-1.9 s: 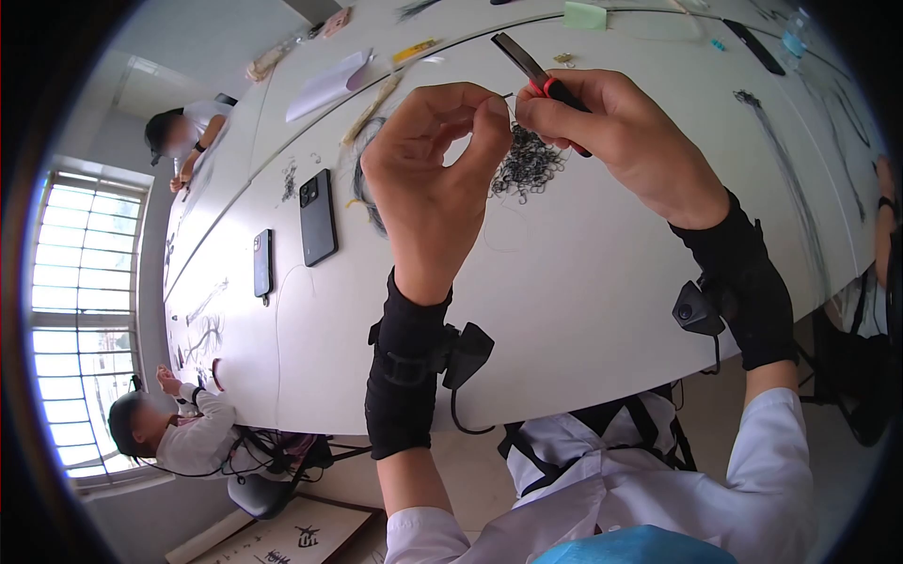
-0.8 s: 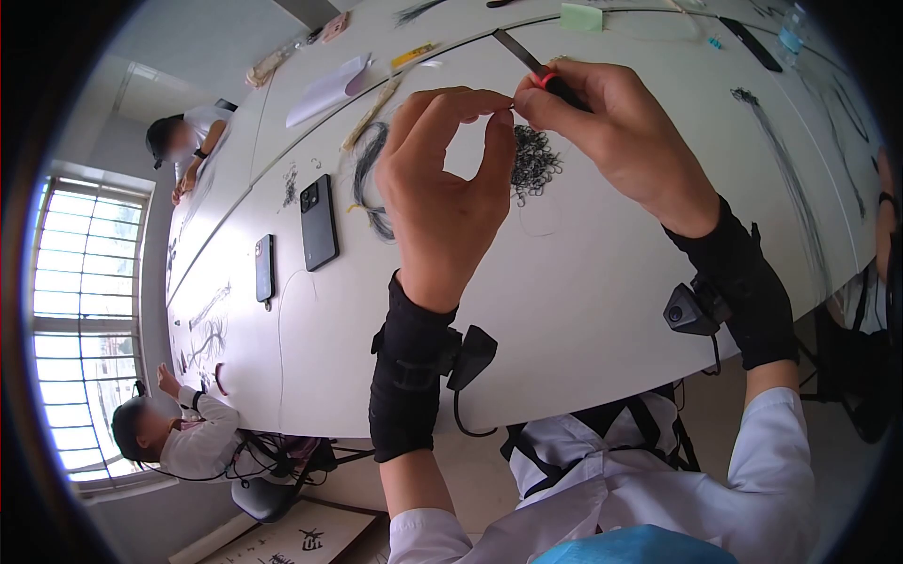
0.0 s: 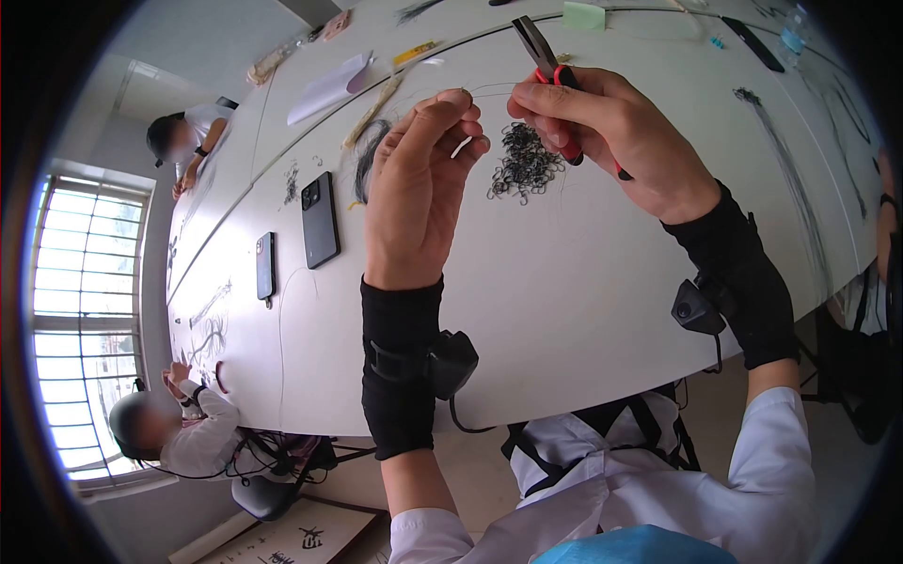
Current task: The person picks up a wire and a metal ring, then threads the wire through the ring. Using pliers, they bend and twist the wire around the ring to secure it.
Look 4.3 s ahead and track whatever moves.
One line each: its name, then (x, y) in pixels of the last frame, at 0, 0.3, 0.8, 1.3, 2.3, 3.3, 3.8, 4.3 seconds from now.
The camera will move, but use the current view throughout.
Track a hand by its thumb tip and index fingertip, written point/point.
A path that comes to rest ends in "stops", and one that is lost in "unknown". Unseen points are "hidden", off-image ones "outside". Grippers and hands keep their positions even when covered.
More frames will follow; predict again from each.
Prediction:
red and black pliers: (555, 76) (550, 85) (526, 102) (535, 75) (603, 59) (568, 120) (580, 105) (571, 120)
thin gray wire: (491, 90) (487, 95) (472, 98) (498, 101) (529, 106) (498, 117) (509, 111) (498, 112)
left hand: (447, 103)/(467, 103) (439, 101)/(455, 102) (437, 99)/(464, 99) (460, 100)/(474, 109) (471, 105)/(487, 115) (473, 111)/(477, 106) (461, 111)/(473, 116) (460, 114)/(476, 122)
right hand: (531, 93)/(539, 126) (522, 97)/(527, 124) (500, 112)/(527, 129) (514, 90)/(542, 110) (586, 83)/(562, 99) (538, 141)/(571, 144) (558, 128)/(580, 127) (549, 142)/(575, 144)

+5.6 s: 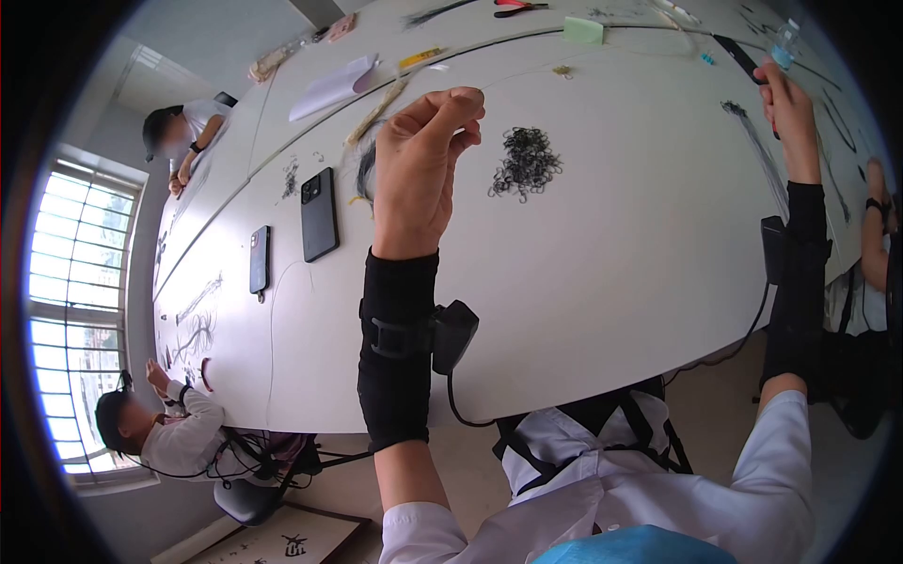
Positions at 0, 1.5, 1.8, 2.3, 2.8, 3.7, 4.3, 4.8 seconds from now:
red and black pliers: (759, 78) (562, 73) (572, 62) (558, 80) (582, 59) (567, 94) (573, 76) (565, 82)
thin gray wire: (543, 70) (529, 107) (540, 99) (524, 104) (549, 83) (574, 127) (591, 161) (579, 173)
small dark metal hook ring: hidden (524, 102) (511, 101) (520, 98) (538, 70) (532, 89) (527, 103) (527, 110)
left hand: (469, 95)/(478, 104) (486, 100)/(516, 106) (486, 95)/(509, 101) (496, 98)/(514, 98) (482, 96)/(505, 89) (511, 125)/(520, 104) (514, 116)/(510, 100) (514, 121)/(510, 109)
right hand: (761, 62)/(753, 74) (534, 94)/(532, 101) (540, 82)/(544, 99) (533, 88)/(544, 122) (558, 72)/(573, 104) (554, 99)/(548, 142) (544, 104)/(534, 107) (536, 108)/(536, 109)

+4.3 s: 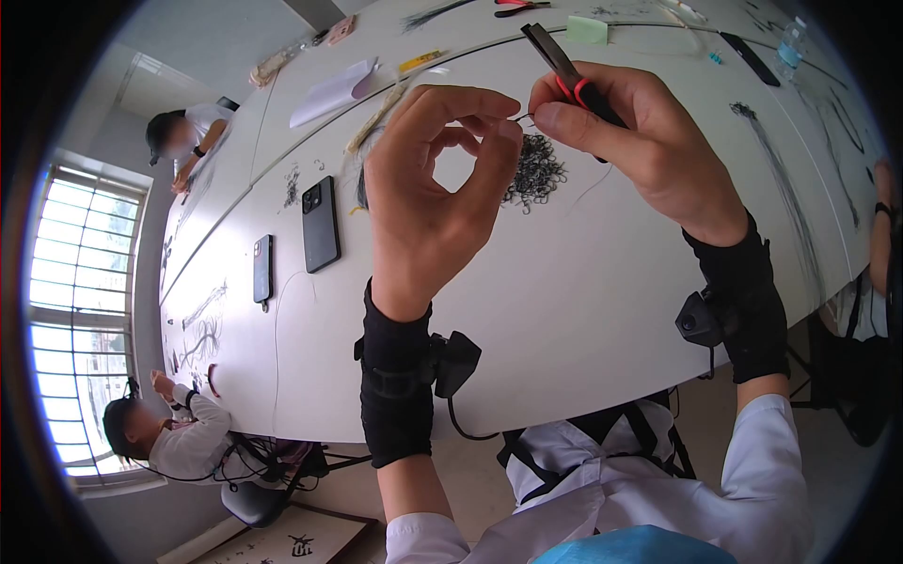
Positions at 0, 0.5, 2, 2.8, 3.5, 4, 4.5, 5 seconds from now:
red and black pliers: (576, 86) (567, 92) (524, 132) (569, 92) (574, 89) (570, 93) (567, 95) (543, 126)
thin gray wire: (595, 180) (582, 193) (659, 152) (583, 114) (511, 90) (511, 91) (512, 90) (594, 112)
small dark metal hook ring: (525, 117) (526, 124) (475, 96) (518, 110) (520, 113) (516, 110) (505, 102) (495, 95)
left hand: (511, 132)/(507, 115) (512, 137)/(507, 124) (468, 107)/(455, 102) (492, 109)/(486, 89) (499, 110)/(512, 111) (483, 111)/(508, 109) (500, 105)/(508, 108) (489, 110)/(485, 103)
right hand: (543, 120)/(533, 120) (535, 123)/(536, 121) (501, 126)/(526, 203) (544, 105)/(546, 135) (531, 109)/(532, 123) (531, 110)/(530, 132) (531, 108)/(534, 131) (525, 119)/(542, 188)

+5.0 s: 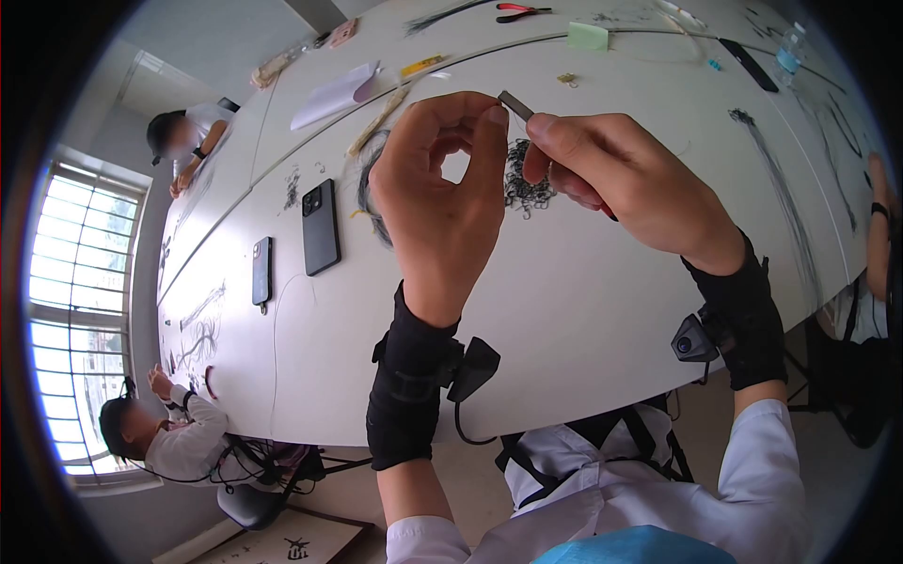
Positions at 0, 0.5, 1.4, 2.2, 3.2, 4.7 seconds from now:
red and black pliers: (547, 131) (540, 130) (580, 102) (585, 90) (579, 101) (801, 85)
thin gray wire: (598, 118) (673, 151) hidden hidden hidden (579, 94)
small dark metal hook ring: (501, 100) (492, 100) (538, 124) (529, 120) (531, 128) hidden
left hand: (494, 115)/(490, 108) (489, 110)/(483, 112) (511, 138)/(516, 100) (512, 141)/(505, 119) (507, 136)/(509, 123) (492, 136)/(490, 125)
right hand: (531, 125)/(545, 193) (522, 122)/(537, 188) (567, 120)/(567, 152) (547, 122)/(538, 123) (546, 128)/(538, 137) (799, 76)/(787, 93)

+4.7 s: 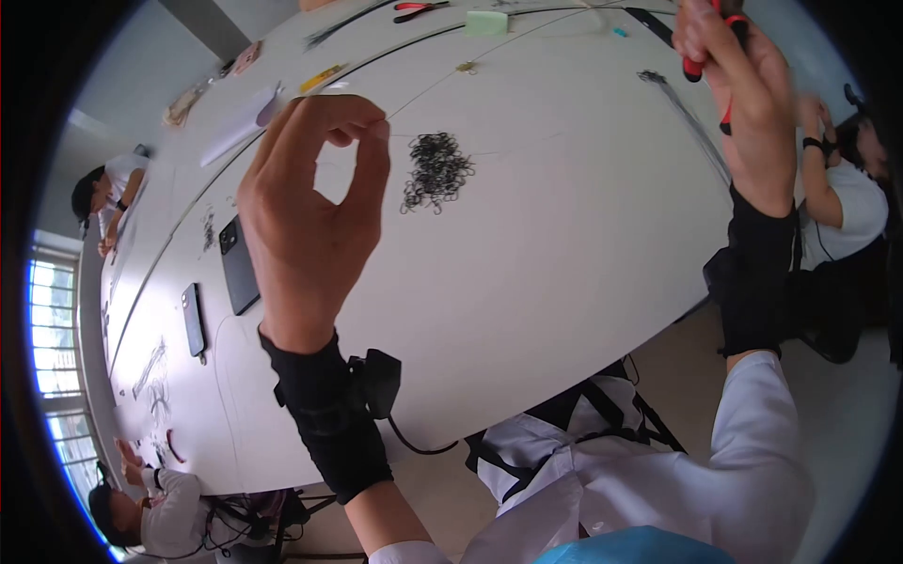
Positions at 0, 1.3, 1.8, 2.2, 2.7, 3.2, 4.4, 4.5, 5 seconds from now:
red and black pliers: (710, 20) (680, 72) (632, 38) (313, 206) (369, 106) (451, 18) (444, 45) (482, 9) outside
thin gray wire: (459, 68) (686, 103) hidden hidden hidden hidden hidden hidden hidden
thin gray wire: hidden hidden hidden hidden (309, 192) (361, 139) (520, 176) (522, 173) (495, 170)
left hand: (374, 131)/(369, 120) (193, 195)/(193, 165) (226, 240)/(231, 226) (277, 246)/(278, 231) (280, 250)/(281, 240) (293, 199)/(336, 196) (416, 140)/(418, 142) (402, 161)/(404, 150) (400, 186)/(399, 183)
right hand: (707, 11)/(694, 32) (668, 77)/(683, 77) (619, 45)/(637, 53) (312, 232)/(340, 220) (350, 122)/(361, 131) (413, 49)/(433, 54) (420, 67)/(420, 95) (450, 22)/(443, 57) outside

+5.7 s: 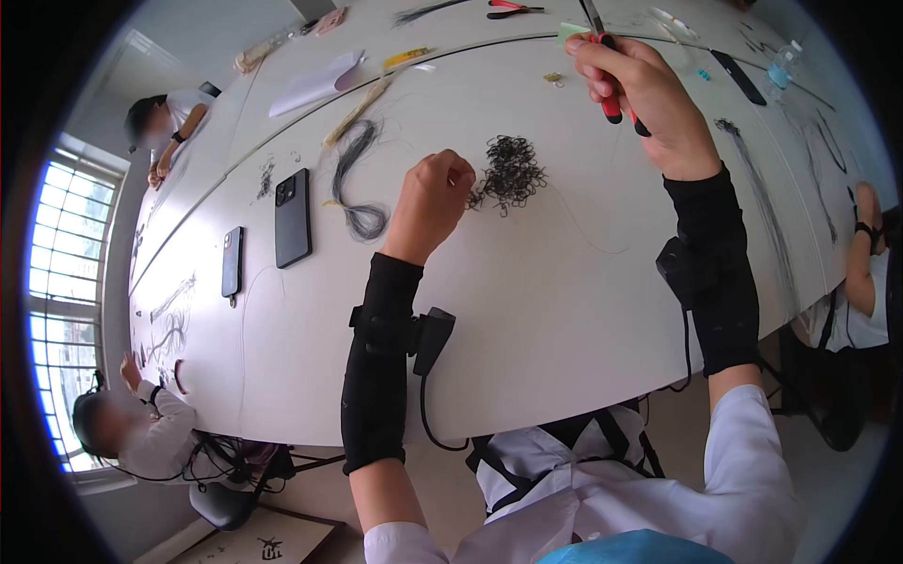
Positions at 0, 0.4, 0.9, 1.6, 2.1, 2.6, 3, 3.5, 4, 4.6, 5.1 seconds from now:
red and black pliers: (604, 41) (569, 63) (509, 107) (505, 106) (501, 116) (501, 109) (503, 108) (523, 84) (524, 92) (615, 39) (573, 74)
thin gray wire: (571, 219) (581, 228) (579, 230) (586, 233) (580, 230) (579, 231) (578, 230) (571, 222) (564, 216) (452, 116) (509, 115)
small dark metal hook ring: (470, 189) (472, 166) (475, 127) (465, 116) (463, 118) (466, 113) (465, 111) (475, 122) (461, 115) hidden hidden
left hand: (469, 177)/(465, 176) (453, 149)/(458, 140) (468, 125)/(470, 123) (449, 123)/(464, 120) (453, 123)/(467, 122) (452, 118)/(468, 119) (449, 116)/(467, 116) (469, 120)/(477, 132) (447, 115)/(458, 119) (332, 177)/(334, 175) (483, 165)/(484, 162)
right hand: (573, 43)/(577, 66) (537, 68)/(547, 92) (489, 122)/(489, 140) (485, 121)/(491, 133) (480, 129)/(487, 137) (477, 126)/(484, 138) (478, 121)/(482, 138) (493, 96)/(495, 107) (499, 110)/(496, 124) (589, 46)/(573, 52) (559, 95)/(544, 110)

